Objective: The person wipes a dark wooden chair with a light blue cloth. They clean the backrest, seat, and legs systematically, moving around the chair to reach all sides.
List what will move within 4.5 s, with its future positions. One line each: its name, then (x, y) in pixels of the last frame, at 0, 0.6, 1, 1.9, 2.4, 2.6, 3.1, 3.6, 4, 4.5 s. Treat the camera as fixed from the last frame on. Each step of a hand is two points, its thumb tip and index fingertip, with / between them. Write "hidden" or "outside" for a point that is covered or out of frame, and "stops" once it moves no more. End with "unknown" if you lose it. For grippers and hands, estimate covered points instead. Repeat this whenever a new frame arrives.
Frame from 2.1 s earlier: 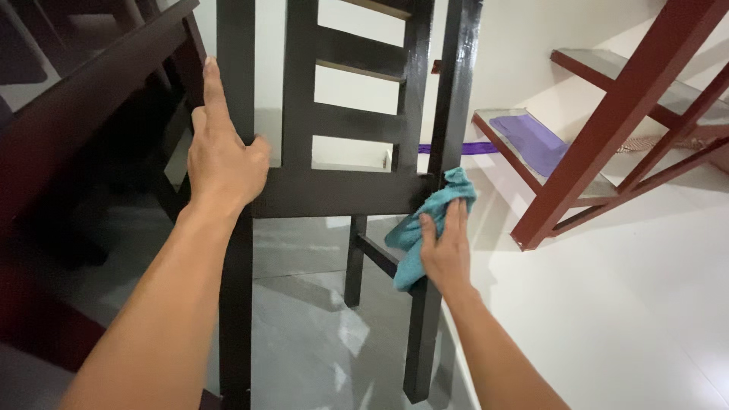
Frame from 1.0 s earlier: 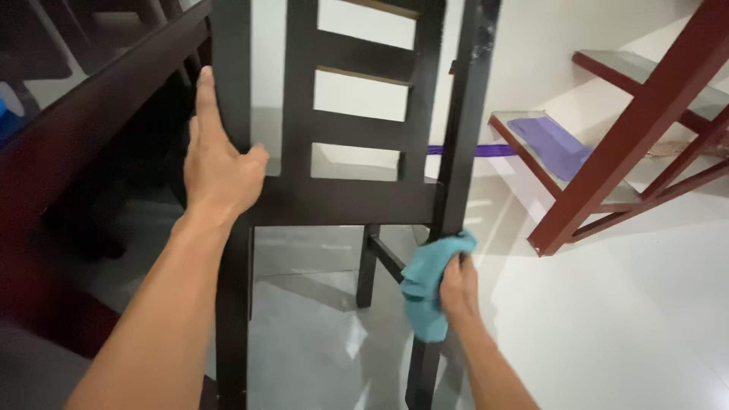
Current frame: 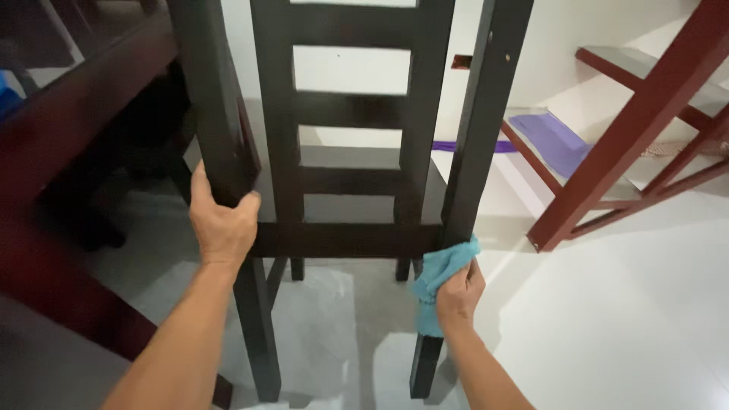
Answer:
dark wooden chair: (351, 237) (342, 242) (344, 218) (317, 226) (333, 216) (332, 216) (327, 218) (332, 222) stops
light blue cloth: (437, 279) (428, 291) (420, 312) (381, 329) (391, 297) (398, 287) (397, 247) (384, 259) (383, 261) (394, 248)
left hand: (252, 195)/(218, 153) (243, 190)/(200, 172) (251, 188)/(219, 170) (231, 211)/(203, 208) (364, 302)/(338, 278) (378, 297)/(354, 275) (382, 284)/(352, 267) (362, 289)/(338, 271) (363, 294)/(335, 274) (365, 295)/(332, 279)
right hand: (466, 256)/(448, 262) (455, 282)/(446, 272) (444, 297)/(444, 284) (397, 322)/(398, 303) (395, 310)/(400, 277) (410, 294)/(410, 285) (398, 289)/(390, 264) (379, 299)/(378, 271) (388, 281)/(384, 265) (390, 249)/(403, 234)

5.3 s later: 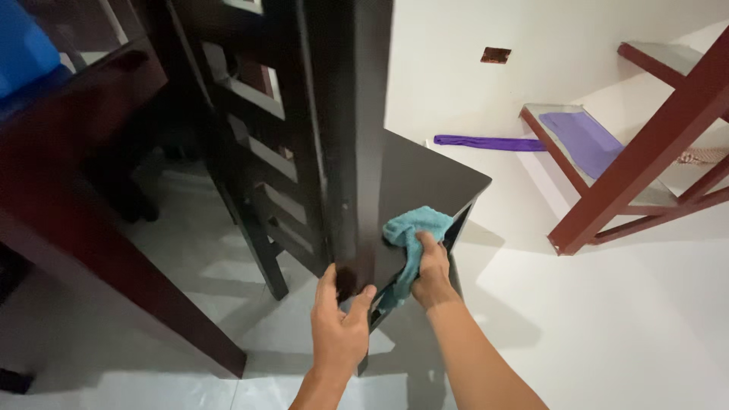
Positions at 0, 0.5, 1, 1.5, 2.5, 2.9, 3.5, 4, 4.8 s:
dark wooden chair: (364, 211) (359, 206) (351, 197) (350, 193) (347, 181) (343, 177) (344, 181) stops
light blue cloth: (410, 239) (400, 253) (391, 239) (390, 241) (374, 245) (345, 209) (364, 235) (453, 235) (461, 225)
left hand: (371, 287)/(346, 260) (330, 284)/(309, 254) (304, 238)/(279, 209) (299, 210)/(277, 188) (275, 172)/(267, 156) (277, 171)/(263, 156) (276, 172)/(263, 156) (272, 173)/(263, 156) (273, 180)/(267, 167)
right hand: (421, 231)/(423, 233) (405, 252)/(435, 253) (401, 225)/(429, 238) (412, 229)/(410, 227) (387, 248)/(391, 252) (325, 245)/(317, 223) (364, 252)/(357, 231) (459, 234)/(459, 222) (475, 215)/(478, 205)

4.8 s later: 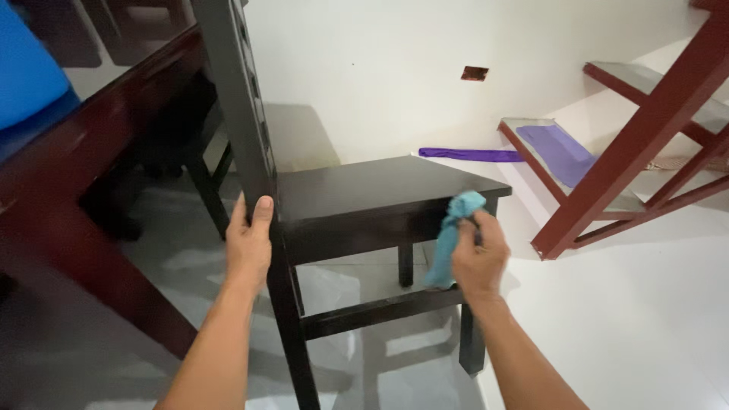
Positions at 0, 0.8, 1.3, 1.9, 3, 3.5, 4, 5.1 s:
dark wooden chair: (342, 196) (343, 197) (339, 198) (324, 191) (350, 197) stops
light blue cloth: (452, 233) (356, 242) (321, 253) (344, 232) (460, 253) (461, 255) (395, 330) (344, 341)
left hand: (267, 198)/(259, 186) (270, 201)/(265, 190) (271, 203)/(264, 192) (267, 203)/(256, 194) (263, 207)/(254, 197) (264, 207)/(251, 197) (264, 204)/(252, 194) (274, 276)/(278, 263)
right hand: (465, 223)/(467, 213) (334, 264)/(330, 260) (321, 258)/(316, 251) (362, 222)/(351, 205) (478, 235)/(494, 224) (486, 243)/(484, 257) (390, 305)/(396, 306) (354, 329)/(358, 306)

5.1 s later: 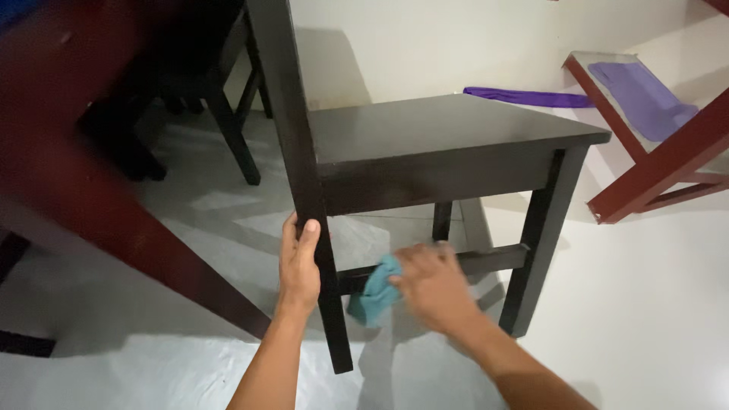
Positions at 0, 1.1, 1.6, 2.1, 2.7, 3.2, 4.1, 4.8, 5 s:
light blue cloth: (378, 290) (422, 290) (457, 274) (474, 266) (399, 261) (352, 275) (521, 197) (511, 216) (515, 206)
right hand: (390, 280)/(394, 256) (441, 269)/(449, 246) (468, 260)/(475, 255) (481, 262)/(487, 246) (361, 277)/(362, 269) (357, 274)/(353, 258) (576, 171)/(583, 160) (529, 208)/(563, 186) (521, 212)/(552, 193)

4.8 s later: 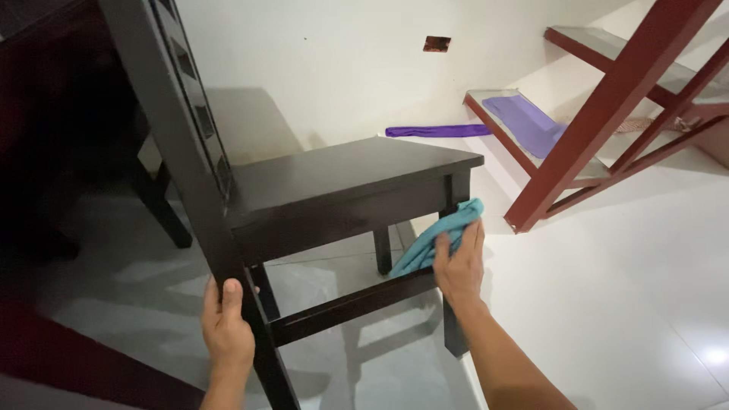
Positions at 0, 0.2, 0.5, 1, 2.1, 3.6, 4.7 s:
dark wooden chair: (310, 182) (306, 182) (321, 174) (309, 181) (307, 181) (287, 134) (282, 131)
light blue cloth: (433, 239) (437, 229) (449, 232) (430, 221) (430, 268) (416, 154) (406, 177)
left hand: (230, 276)/(235, 262) (227, 277)/(229, 270) (267, 262)/(232, 244) (392, 197)/(382, 173) (394, 195)/(382, 174) (390, 183)/(379, 161) (213, 170)/(175, 192)
right hand: (446, 230)/(471, 206) (442, 234)/(466, 213) (451, 237)/(476, 217) (439, 210)/(457, 189) (460, 267)/(450, 266) (418, 150)/(421, 144) (403, 198)/(396, 193)

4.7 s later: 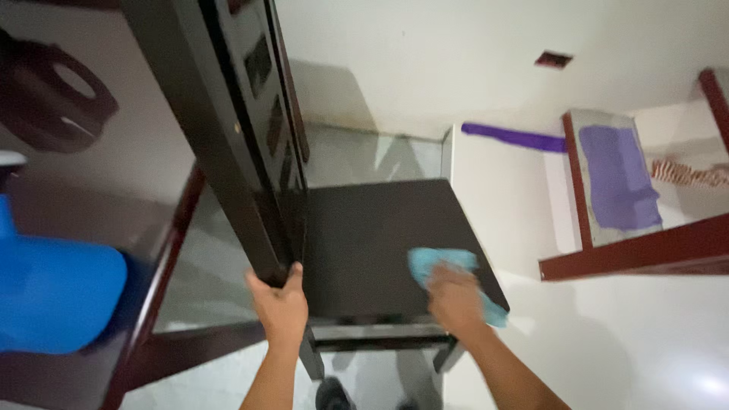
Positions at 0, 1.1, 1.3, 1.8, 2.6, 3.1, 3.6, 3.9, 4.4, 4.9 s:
dark wooden chair: (353, 245) (359, 248) (365, 248) (376, 258) (472, 257) (514, 281) (549, 290) (562, 299) (541, 286) (572, 293)
light blue cloth: (447, 268) (483, 268) (493, 283) (512, 326) (611, 397) outside outside outside outside outside
left hand: (298, 267)/(271, 266) (309, 277)/(282, 267) (312, 282)/(286, 263) (315, 273)/(293, 253) (386, 230)/(374, 200) (433, 244)/(420, 219) (478, 241)/(467, 217) (491, 244)/(480, 221) (571, 336)/(481, 315) (603, 382)/(513, 332)
right hand: (435, 288)/(433, 274) (475, 250)/(492, 241) (484, 256)/(485, 260) (509, 284)/(514, 300) (631, 365)/(634, 383) (673, 405)/outside outside outside outside (659, 407)/(667, 392)

